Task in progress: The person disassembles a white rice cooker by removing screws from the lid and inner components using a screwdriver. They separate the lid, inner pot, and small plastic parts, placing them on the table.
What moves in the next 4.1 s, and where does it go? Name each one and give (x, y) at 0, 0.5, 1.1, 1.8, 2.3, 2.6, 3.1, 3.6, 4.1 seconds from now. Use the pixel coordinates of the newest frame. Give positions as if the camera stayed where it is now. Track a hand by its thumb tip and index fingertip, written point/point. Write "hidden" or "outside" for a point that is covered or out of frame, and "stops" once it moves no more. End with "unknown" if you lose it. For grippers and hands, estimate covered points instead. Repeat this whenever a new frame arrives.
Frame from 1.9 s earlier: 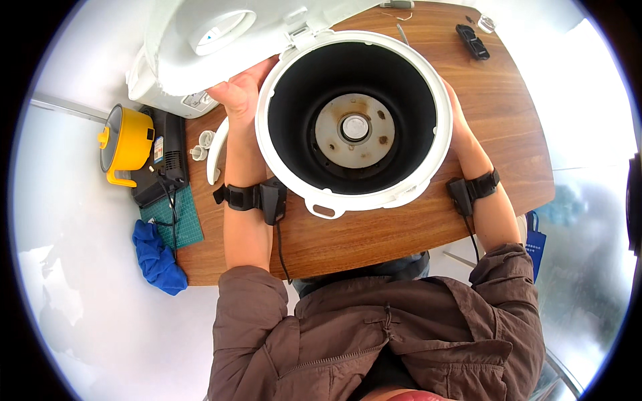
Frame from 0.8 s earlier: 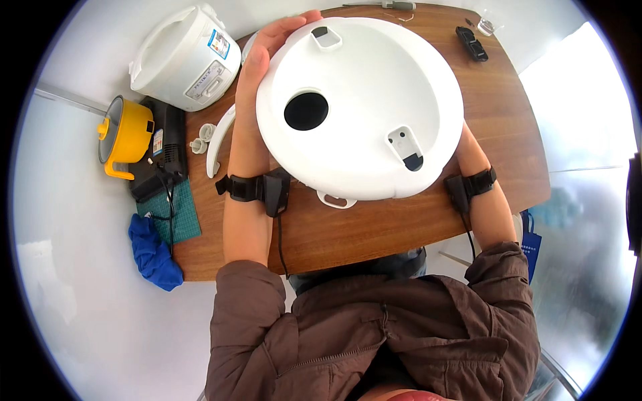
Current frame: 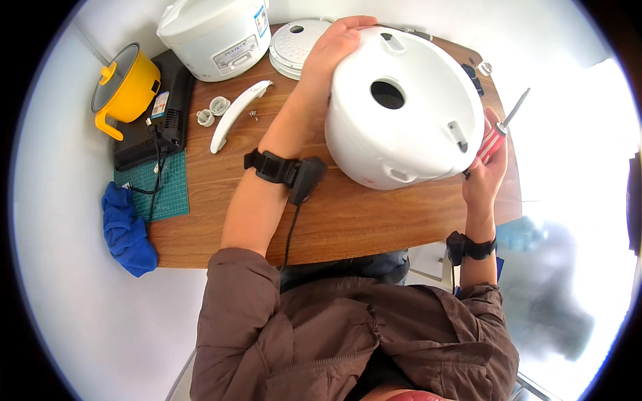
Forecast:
white rice cooker with hinged lid: (401, 110) (416, 94) (424, 97) (423, 85) (422, 87) (415, 88) (427, 96) (415, 63) (422, 69)
screwdriver with stars-and-stripes handle: (495, 138) (503, 127) (517, 116) (486, 140) (496, 72) (497, 81) (476, 105) (477, 94) (483, 133)
left hand: (360, 35)/(368, 21) (389, 92)/(362, 13) (393, 104)/(388, 32) (395, 108)/(374, 53) (383, 104)/(375, 99) (394, 101)/(382, 90) (419, 119)/(439, 77) (453, 108)/(455, 71) (424, 100)/(451, 73)
right hand: (469, 157)/(484, 110) (499, 129)/(496, 107) (516, 118)/(500, 103) (498, 118)/(485, 112) (480, 83)/(475, 76) (488, 83)/(483, 78) (464, 107)/(466, 95) (467, 98)/(479, 82) (476, 157)/(496, 141)

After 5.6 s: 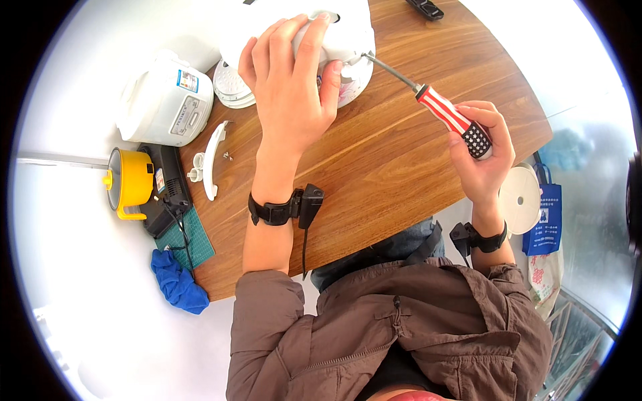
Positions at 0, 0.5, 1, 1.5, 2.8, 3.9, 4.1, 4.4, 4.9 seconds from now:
screwdriver with stars-and-stripes handle: (435, 103) (440, 96) (437, 100) (439, 96) (440, 92) (444, 88) (440, 89) (447, 89) (441, 77)
left hand: (336, 62)/(330, 20) (338, 62)/(335, 21) (338, 62)/(331, 23) (349, 65)/(343, 25) (362, 53)/(365, 53) (369, 47)/(364, 51) (362, 54)/(362, 54) (367, 49)/(360, 59) (365, 45)/(363, 35)
right hand: (453, 132)/(461, 112) (486, 117)/(465, 93) (455, 130)/(463, 100) (454, 127)/(468, 95) (461, 122)/(472, 95) (462, 118)/(475, 95) (458, 116)/(471, 92) (464, 110)/(471, 93) (462, 90)/(458, 83)

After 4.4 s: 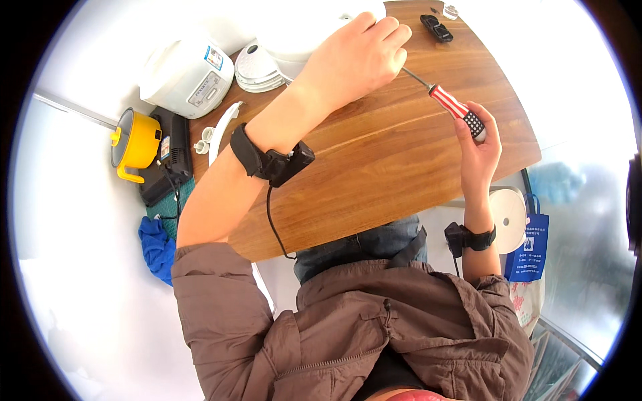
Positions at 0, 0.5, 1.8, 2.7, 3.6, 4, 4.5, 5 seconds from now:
screwdriver with stars-and-stripes handle: (444, 99) (442, 91) (436, 72) stops
left hand: (381, 54)/(374, 60) (379, 50)/(379, 42) (387, 53)/(389, 50) (380, 56)/(385, 49) (373, 58)/(376, 51) (378, 111)/(378, 103) (248, 134)/(252, 126) (214, 125)/(217, 112)
right hand: (458, 118)/(466, 105) (459, 104)/(457, 98) (449, 79)/(449, 78) stops

